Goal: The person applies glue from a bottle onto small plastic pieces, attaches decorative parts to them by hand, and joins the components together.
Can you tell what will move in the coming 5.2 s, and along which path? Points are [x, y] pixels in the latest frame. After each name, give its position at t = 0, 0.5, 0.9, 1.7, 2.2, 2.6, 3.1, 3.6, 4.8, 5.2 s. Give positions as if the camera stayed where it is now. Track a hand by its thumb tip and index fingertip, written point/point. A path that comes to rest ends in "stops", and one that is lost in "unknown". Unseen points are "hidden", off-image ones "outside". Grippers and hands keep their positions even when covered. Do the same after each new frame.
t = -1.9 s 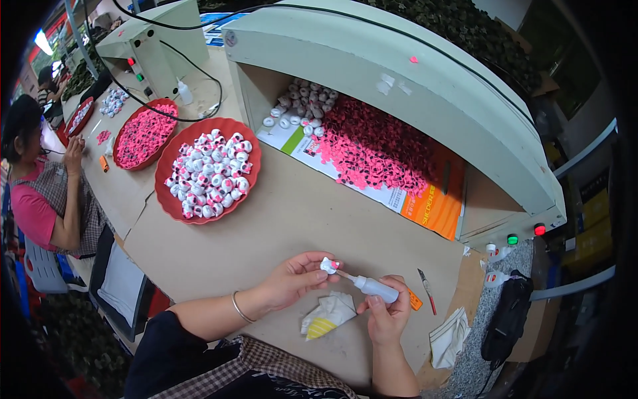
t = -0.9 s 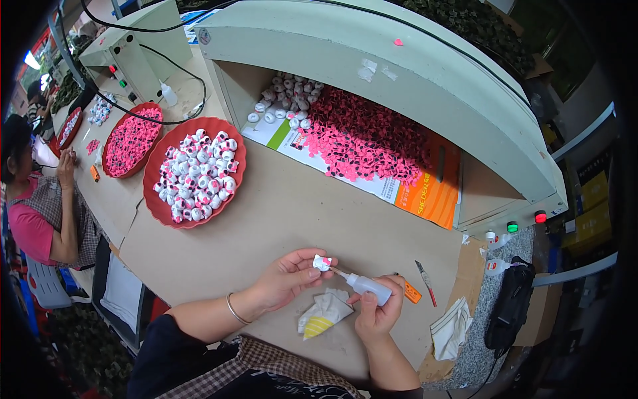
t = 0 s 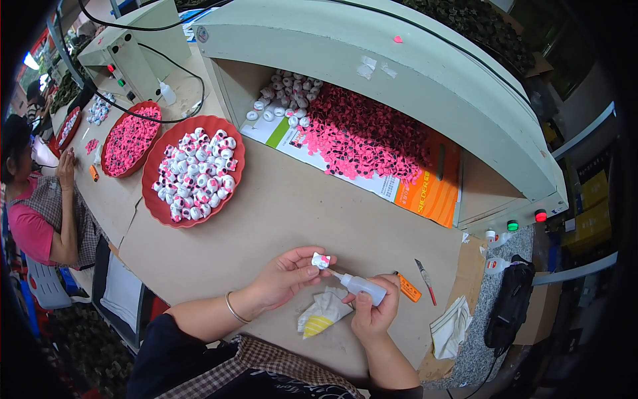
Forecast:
translucent glue bottle: [365, 289] [371, 290] [366, 290] [405, 269] [328, 173] [396, 173] [395, 209] [361, 287] [348, 281] [357, 276]
white and pink plastic figurine: [321, 261] [322, 262] [324, 266] [323, 265] [320, 263] [318, 263] [318, 262] [329, 277] [320, 261] hidden
tiny pink decorative part: hidden hidden hidden hidden hidden hidden [373, 203] [332, 283] [325, 263] hidden
right hand: [360, 293]/[369, 281] [367, 295]/[374, 282] [364, 295]/[371, 282] [396, 273]/[410, 259] [330, 175]/[333, 166] [379, 171]/[384, 166] [377, 210]/[380, 210] [336, 288]/[338, 284] [330, 279]/[336, 266] [340, 273]/[345, 257]

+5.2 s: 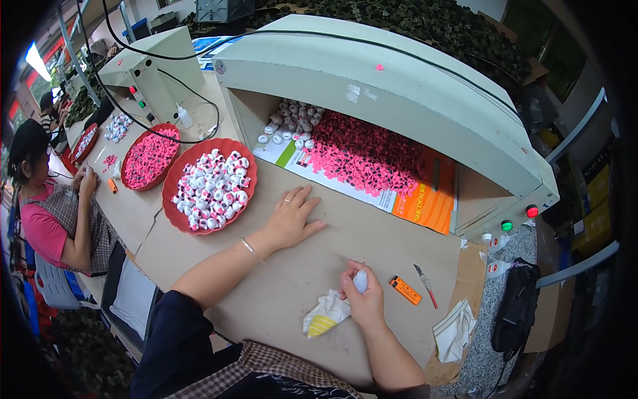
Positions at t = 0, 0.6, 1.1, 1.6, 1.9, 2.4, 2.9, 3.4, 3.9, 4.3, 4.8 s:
translucent glue bottle: [360, 281] [361, 279] [365, 278] [386, 219] [382, 227] [389, 245] [429, 205] [402, 286] [394, 291] stops
handful of white and pink figurines: [289, 137] [289, 137] [289, 137] [289, 137] [289, 137] [295, 138] [296, 143] [289, 140] [319, 154] [346, 254] [342, 253]
left hand: [322, 225]/[317, 197] [340, 240]/[349, 215] [354, 243]/[369, 228] [348, 230]/[356, 225] [301, 155]/[298, 137] [311, 140]/[311, 120] [300, 146]/[297, 130] [291, 138]/[296, 127] [320, 164]/[325, 145] [342, 264]/[361, 247] [270, 152]/[267, 146]
right hand: [344, 278]/[348, 264] [346, 277]/[349, 265] [350, 275]/[352, 265] [384, 221]/[390, 216] [385, 233]/[390, 226] [389, 252]/[393, 240] [422, 205]/[431, 192] [389, 286]/[394, 271] [380, 288]/[384, 277] [377, 288]/[379, 277] [377, 287]/[378, 278]

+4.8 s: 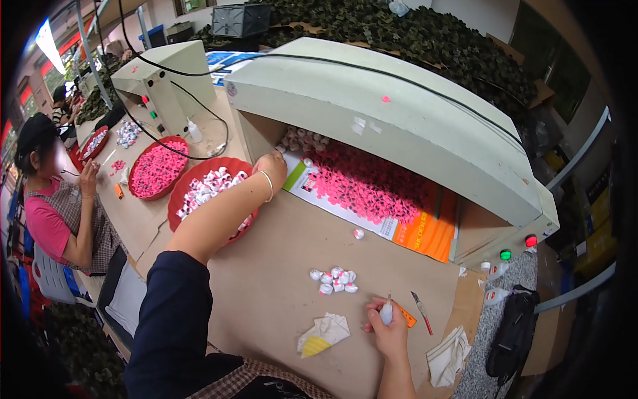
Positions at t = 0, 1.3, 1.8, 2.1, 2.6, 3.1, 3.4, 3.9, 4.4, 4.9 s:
translucent glue bottle: [386, 313] [354, 275] [378, 313] [366, 317] [368, 318] [368, 318] [365, 317] [365, 319] [368, 319] [363, 320]
white and pink plastic figurine: hidden [338, 270] [324, 290] [324, 287] [325, 288] [326, 291] stops
left hand: [274, 173]/[272, 166] [321, 270]/[333, 263] [319, 287]/[329, 280] [318, 295]/[329, 279] [319, 296]/[328, 278] [319, 298]/[329, 281] [320, 298]/[332, 283] [320, 297]/[331, 281] [323, 301]/[332, 283] [323, 304]/[334, 285]
right hand: [373, 311]/[374, 302] [338, 279]/[347, 267] [370, 314]/[379, 301] [363, 319]/[369, 310] [365, 322]/[375, 311] [364, 319]/[373, 311] [363, 320]/[373, 311] stops

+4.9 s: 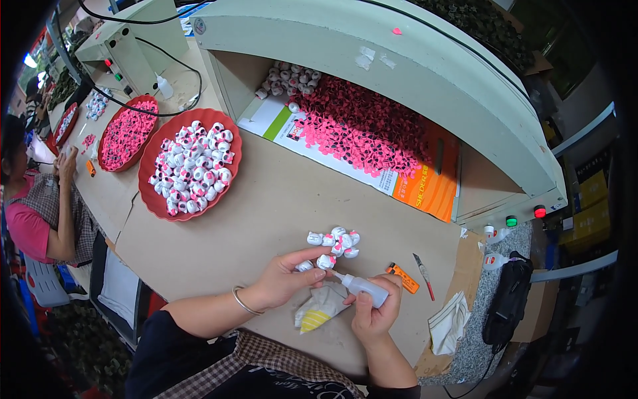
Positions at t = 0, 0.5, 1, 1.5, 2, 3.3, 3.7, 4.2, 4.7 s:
translucent glue bottle: [366, 290] [395, 273] [372, 184] [362, 281] [377, 298] [362, 281] [367, 272] [369, 278] [373, 284]
white and pink plastic figurine: [326, 261] [323, 260] [320, 256] [333, 276] [333, 274] [335, 270] hidden hidden hidden
left hand: [320, 273]/[331, 250] [318, 272]/[328, 249] [314, 267]/[323, 244] [325, 284]/[340, 263] [327, 286]/[338, 264] [326, 275]/[338, 259] [237, 194]/[249, 181] [328, 281]/[339, 256] [322, 275]/[334, 254]
right hand: [362, 293]/[372, 281] [388, 279]/[395, 270] [374, 189]/[376, 178] [344, 276]/[346, 265] [352, 292]/[353, 282] [338, 279]/[342, 269] [349, 275]/[356, 257] [358, 283]/[377, 256] [360, 294]/[369, 266]

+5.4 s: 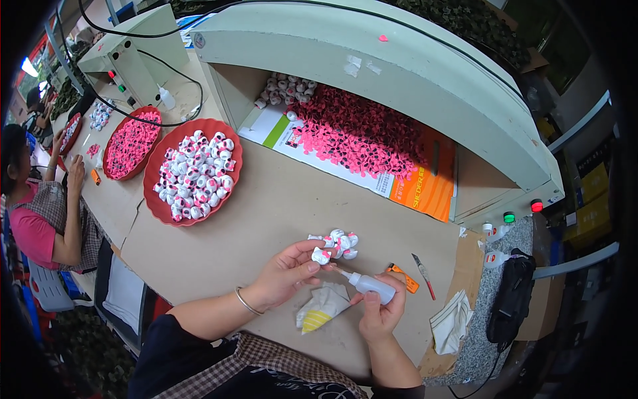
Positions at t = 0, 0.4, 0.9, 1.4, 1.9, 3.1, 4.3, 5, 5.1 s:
translucent glue bottle: [373, 288] [370, 286] [368, 287] [366, 288] [370, 288] [366, 287] [365, 185] [364, 284] [363, 285]
white and pink plastic figurine: [321, 256] [320, 257] [323, 259] [322, 257] [322, 258] [326, 262] [321, 259] [331, 272] [332, 275]
left hand: [315, 265]/[324, 243] [314, 266]/[322, 244] [316, 268]/[325, 246] [316, 267]/[325, 245] [316, 268]/[325, 246] [320, 273]/[329, 250] [316, 270]/[324, 248] [325, 284]/[335, 262] [326, 286]/[336, 264]
right hand: [370, 292]/[377, 279] [366, 289]/[374, 277] [363, 291]/[374, 278] [359, 291]/[369, 279] [363, 292]/[377, 279] [360, 290]/[369, 278] [366, 184]/[371, 175] [340, 286]/[343, 282] [337, 284]/[341, 279]

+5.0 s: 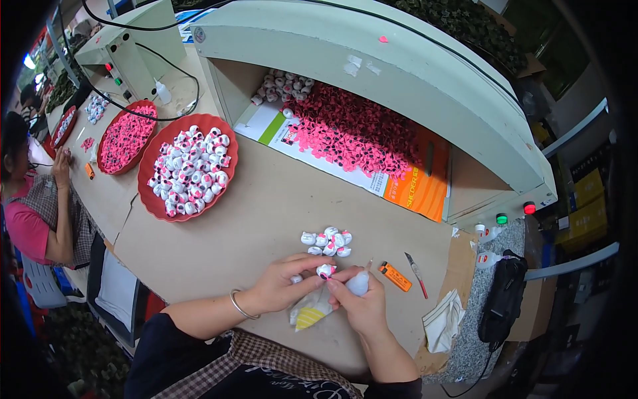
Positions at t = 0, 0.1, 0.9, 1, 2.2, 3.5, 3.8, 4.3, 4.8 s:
translucent glue bottle: [358, 282] [357, 284] [347, 281] [347, 280] [363, 266] [377, 288] [367, 282] stops
left hand: [319, 282]/[329, 261] [320, 285]/[330, 263] [314, 275]/[326, 259] [314, 274]/[326, 258] [291, 233]/[300, 237] [311, 260]/[323, 246] stops
right hand: [333, 285]/[337, 281] [331, 282]/[335, 278] [325, 279]/[329, 268] [324, 279]/[329, 267] [353, 269]/[360, 252] [377, 295]/[384, 282] [361, 288]/[371, 275] stops

